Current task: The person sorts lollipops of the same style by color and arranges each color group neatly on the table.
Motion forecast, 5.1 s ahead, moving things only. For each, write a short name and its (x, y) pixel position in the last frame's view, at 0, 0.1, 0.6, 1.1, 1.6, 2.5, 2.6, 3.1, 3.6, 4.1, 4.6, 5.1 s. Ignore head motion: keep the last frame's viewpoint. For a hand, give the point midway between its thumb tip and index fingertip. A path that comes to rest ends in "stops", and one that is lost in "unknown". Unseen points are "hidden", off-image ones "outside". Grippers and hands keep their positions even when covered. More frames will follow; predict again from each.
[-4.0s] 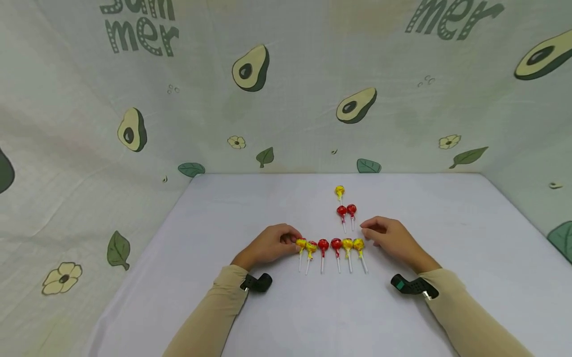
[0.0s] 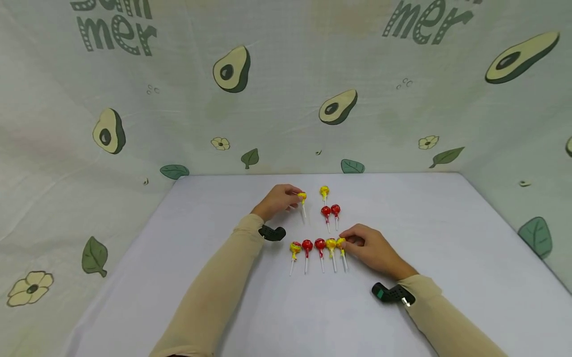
yellow lollipop: (302, 197) (302, 197) (308, 193) (312, 190) stops
left hand: (304, 197) (304, 197) (310, 194) (313, 190) (317, 191) (317, 192) (318, 192) (316, 191) (310, 191) (306, 216) (299, 237) (300, 246)

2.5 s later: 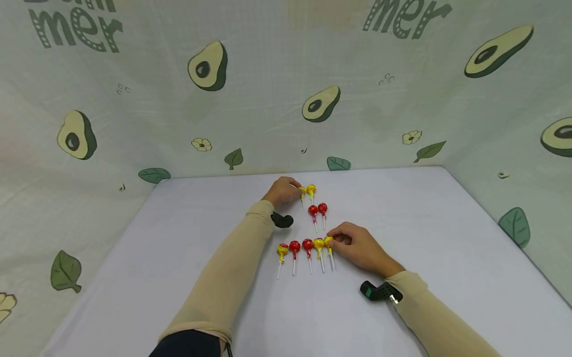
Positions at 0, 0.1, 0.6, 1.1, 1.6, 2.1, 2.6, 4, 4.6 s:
yellow lollipop: (328, 242) (328, 242) (328, 242) (328, 242) (328, 242) (328, 242) (328, 242) (333, 234) (336, 220)
left hand: (303, 191) (304, 191) (302, 190) (296, 191) (291, 217) (285, 239) (286, 248) stops
right hand: (330, 243) (331, 243) (330, 243) (331, 243) (330, 243) (330, 243) (329, 244) (334, 235) (337, 222)

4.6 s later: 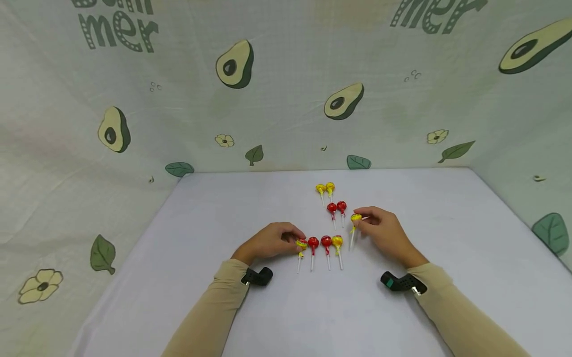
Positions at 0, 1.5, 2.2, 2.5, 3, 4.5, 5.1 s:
yellow lollipop: (356, 218) (351, 187) (347, 183) (343, 181) (340, 183) stops
right hand: (358, 221) (353, 185) (349, 180) (346, 178) (342, 183) stops

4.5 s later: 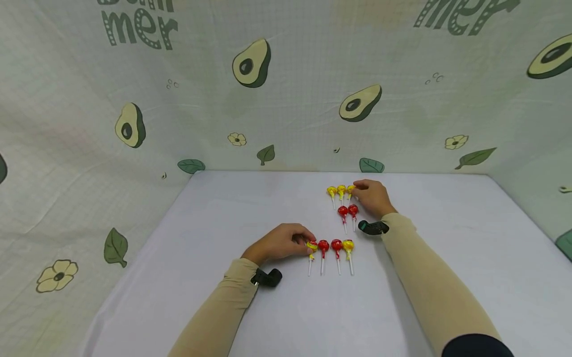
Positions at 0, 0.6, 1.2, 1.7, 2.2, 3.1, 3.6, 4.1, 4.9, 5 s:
yellow lollipop with red patch: (312, 247) (312, 247) (312, 247) (312, 247) (312, 247) (311, 246) (312, 245) (309, 238) (307, 230) (307, 231)
left hand: (316, 250) (316, 250) (316, 250) (316, 251) (316, 250) (315, 249) (315, 248) (313, 241) (311, 233) (311, 233)
right hand: (357, 188) (358, 189) (357, 189) (356, 190) (357, 188) (367, 194) (369, 205) (365, 224) (357, 240) (356, 241)

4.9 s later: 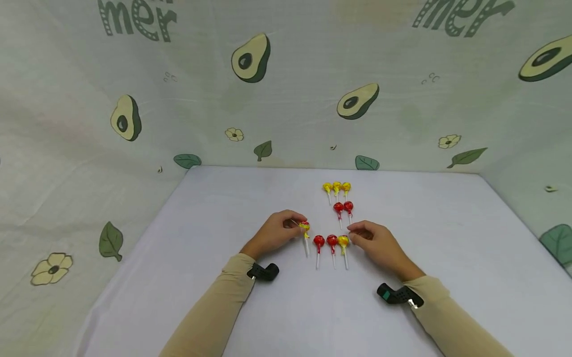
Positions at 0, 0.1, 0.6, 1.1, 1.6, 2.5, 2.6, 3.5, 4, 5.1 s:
yellow lollipop with red patch: (304, 226) (304, 227) (302, 221) (304, 218) (305, 208) (309, 197) (309, 197) (308, 192) (311, 190) (317, 189)
left hand: (308, 229) (308, 229) (304, 223) (308, 220) (308, 209) (311, 198) (312, 196) (311, 192) (313, 190) (319, 188)

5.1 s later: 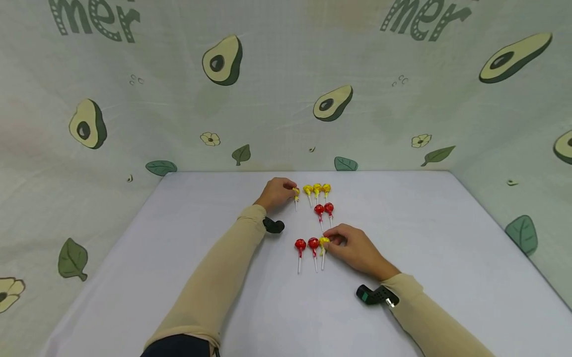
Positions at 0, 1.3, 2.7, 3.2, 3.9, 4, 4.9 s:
left hand: (298, 191) (299, 189) (294, 220) (298, 235) (303, 247) stops

